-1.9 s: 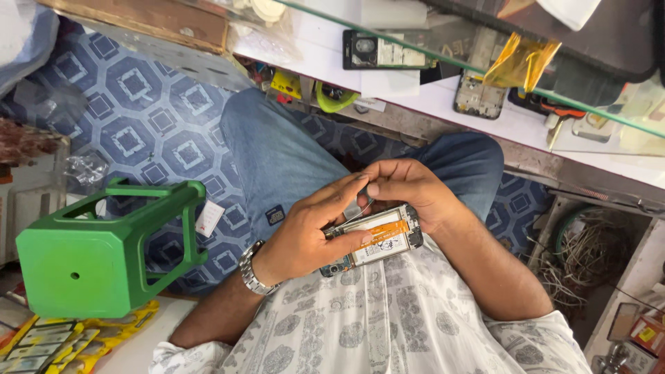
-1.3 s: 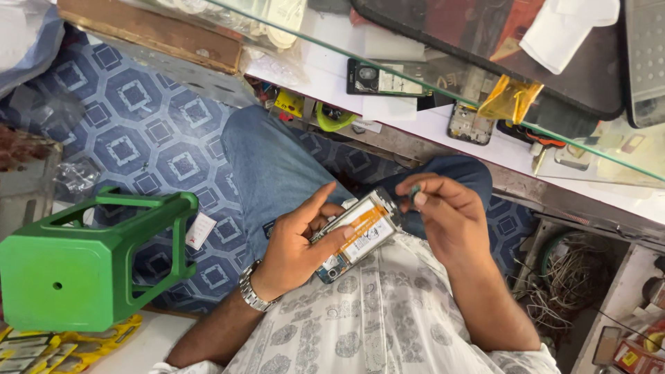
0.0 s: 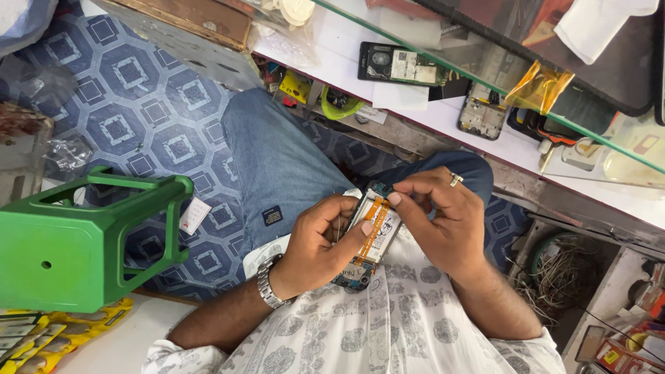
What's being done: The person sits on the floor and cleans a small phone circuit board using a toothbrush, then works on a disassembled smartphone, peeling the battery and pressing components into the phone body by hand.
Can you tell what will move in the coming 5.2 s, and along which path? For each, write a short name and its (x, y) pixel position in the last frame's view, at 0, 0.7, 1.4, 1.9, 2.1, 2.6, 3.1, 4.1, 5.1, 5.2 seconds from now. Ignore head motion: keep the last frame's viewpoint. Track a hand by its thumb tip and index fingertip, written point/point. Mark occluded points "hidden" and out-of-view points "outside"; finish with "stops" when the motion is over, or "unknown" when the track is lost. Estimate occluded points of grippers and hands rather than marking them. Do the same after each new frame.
opened smartphone with orange flex cables: (371, 238) (372, 240) (378, 243) stops
small teal circuit board: (382, 190) (382, 195) (388, 202) (391, 204) (391, 204) (395, 206) stops
left hand: (368, 226)/(366, 216) (371, 232)/(367, 220) (373, 237)/(371, 223) (379, 240)/(376, 222) stops
right hand: (394, 198)/(400, 188) (394, 201)/(397, 185) (399, 201)/(395, 196) (401, 200)/(397, 198) (401, 202)/(396, 200) (403, 215)/(395, 203) (401, 213)/(393, 195) (402, 214)/(395, 193) (404, 214)/(394, 199) (405, 215)/(395, 199)

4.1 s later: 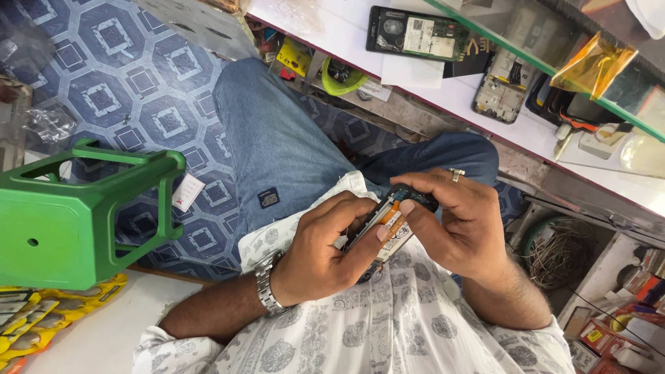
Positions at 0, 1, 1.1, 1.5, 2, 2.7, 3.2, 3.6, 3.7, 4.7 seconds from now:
opened smartphone with orange flex cables: (387, 233) (385, 234) (384, 234) (384, 235) (385, 237) (370, 222) (387, 207) (391, 224) stops
small teal circuit board: (401, 193) (401, 195) (401, 195) (400, 196) (400, 198) (383, 179) (380, 169) (388, 193) (388, 194) (382, 191)
left hand: (384, 233)/(382, 212) (383, 232)/(380, 214) (383, 233)/(381, 214) (383, 234)/(380, 215) (381, 236)/(378, 218) (363, 196)/(364, 183) (364, 191)/(360, 172) (363, 208)/(372, 181) (363, 209)/(371, 183) (361, 201)/(367, 179)
right hand: (408, 203)/(401, 180) (409, 202)/(399, 186) (410, 203)/(400, 186) (410, 204)/(400, 188) (406, 205)/(398, 192) (401, 208)/(386, 178) (375, 213)/(375, 183) (373, 236)/(381, 208) (372, 237)/(381, 210) (368, 233)/(377, 209)

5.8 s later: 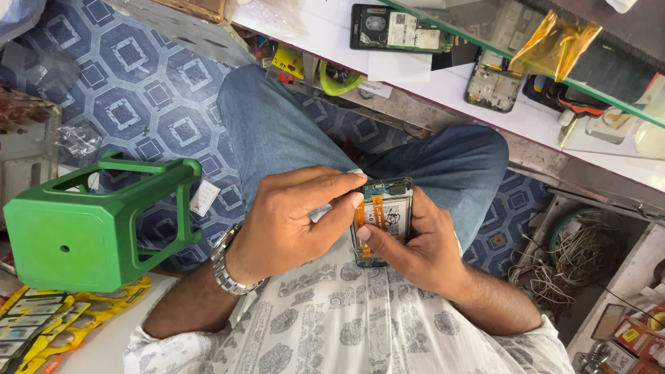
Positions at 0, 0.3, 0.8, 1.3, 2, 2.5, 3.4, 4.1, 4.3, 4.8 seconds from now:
right hand: (363, 232)/(374, 207) (363, 232)/(374, 207) (363, 234)/(372, 208) (379, 224)/(380, 204) (387, 194)/(385, 180) (395, 196)/(388, 189) (386, 197)/(383, 187) stops

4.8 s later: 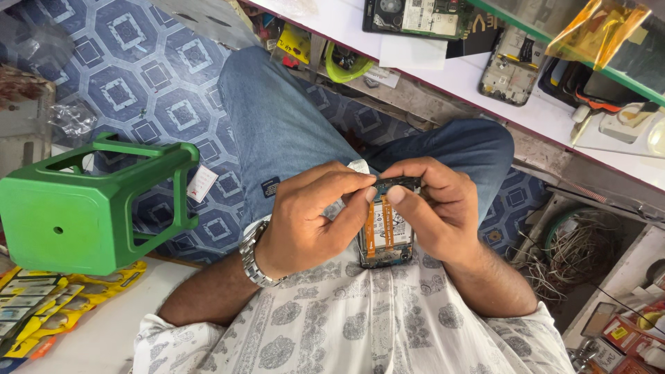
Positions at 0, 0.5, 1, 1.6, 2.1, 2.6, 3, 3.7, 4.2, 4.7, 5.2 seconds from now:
left hand: (365, 192)/(369, 178) (367, 204)/(369, 170) (369, 214)/(369, 187) (372, 213)/(377, 197) (372, 212)/(375, 200) (373, 211)/(376, 200) (371, 205)/(376, 188) (369, 201)/(373, 180) (363, 201)/(378, 172) stops

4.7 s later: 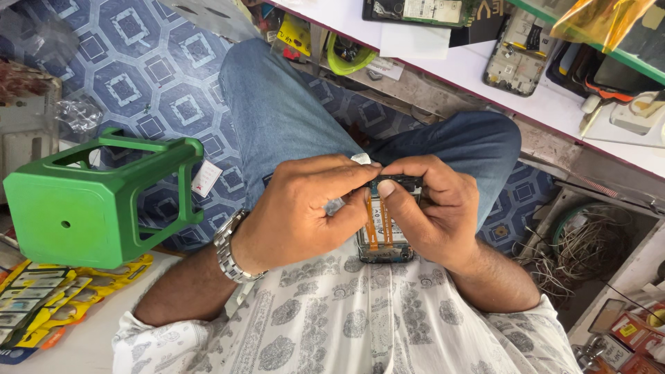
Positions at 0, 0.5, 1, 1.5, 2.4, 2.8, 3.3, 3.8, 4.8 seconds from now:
opened smartphone with orange flex cables: (387, 219) (384, 220) (382, 216) (373, 161) (381, 202) (373, 189) (369, 199) (373, 211) (371, 210)
small teal circuit board: (374, 185) (371, 186) (370, 179) (328, 129) (349, 261) (358, 258) (370, 253) hidden hidden
left hand: (362, 197)/(377, 168) (358, 196)/(375, 168) (360, 185)/(371, 165) (318, 147)/(323, 117) (382, 239)/(400, 145) (386, 215)/(367, 132) (368, 220)/(336, 122) (383, 211)/(363, 122) (381, 208)/(365, 121)
right hand: (388, 184)/(388, 175) (385, 184)/(387, 175) (384, 179)/(386, 157) (418, 192)/(409, 150) (427, 177)/(411, 126) (393, 217)/(383, 197) (382, 242)/(378, 209) (384, 257)/(388, 221) (379, 244)/(385, 219)

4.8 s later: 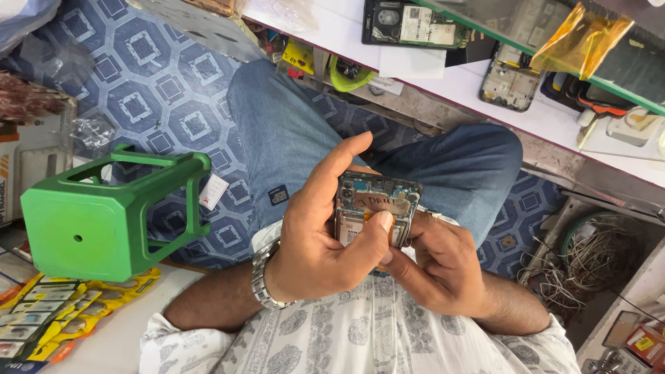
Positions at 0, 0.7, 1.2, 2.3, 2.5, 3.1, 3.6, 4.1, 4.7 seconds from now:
opened smartphone with orange flex cables: (374, 223) (373, 223) (376, 228) (420, 338) (422, 347) (417, 343) (388, 278) (383, 248) (383, 246)
small teal circuit board: hidden (369, 270) (379, 283) (492, 349) (497, 359) (493, 358) (434, 318) hidden hidden
left hand: (383, 221)/(366, 139) (383, 215)/(367, 138) (375, 223)/(364, 142) (376, 307)/(393, 296) (375, 326)/(392, 315) (378, 318)/(403, 310) (359, 247)/(383, 200) (368, 227)/(377, 198) (369, 224)/(376, 196)
right hand: (383, 256)/(387, 232) (381, 250)/(385, 231) (393, 255)/(392, 242) (451, 313)/(407, 305) (450, 333)/(407, 329) (444, 329)/(405, 323) (412, 286)/(410, 285) (423, 243)/(427, 227) (428, 238)/(431, 235)

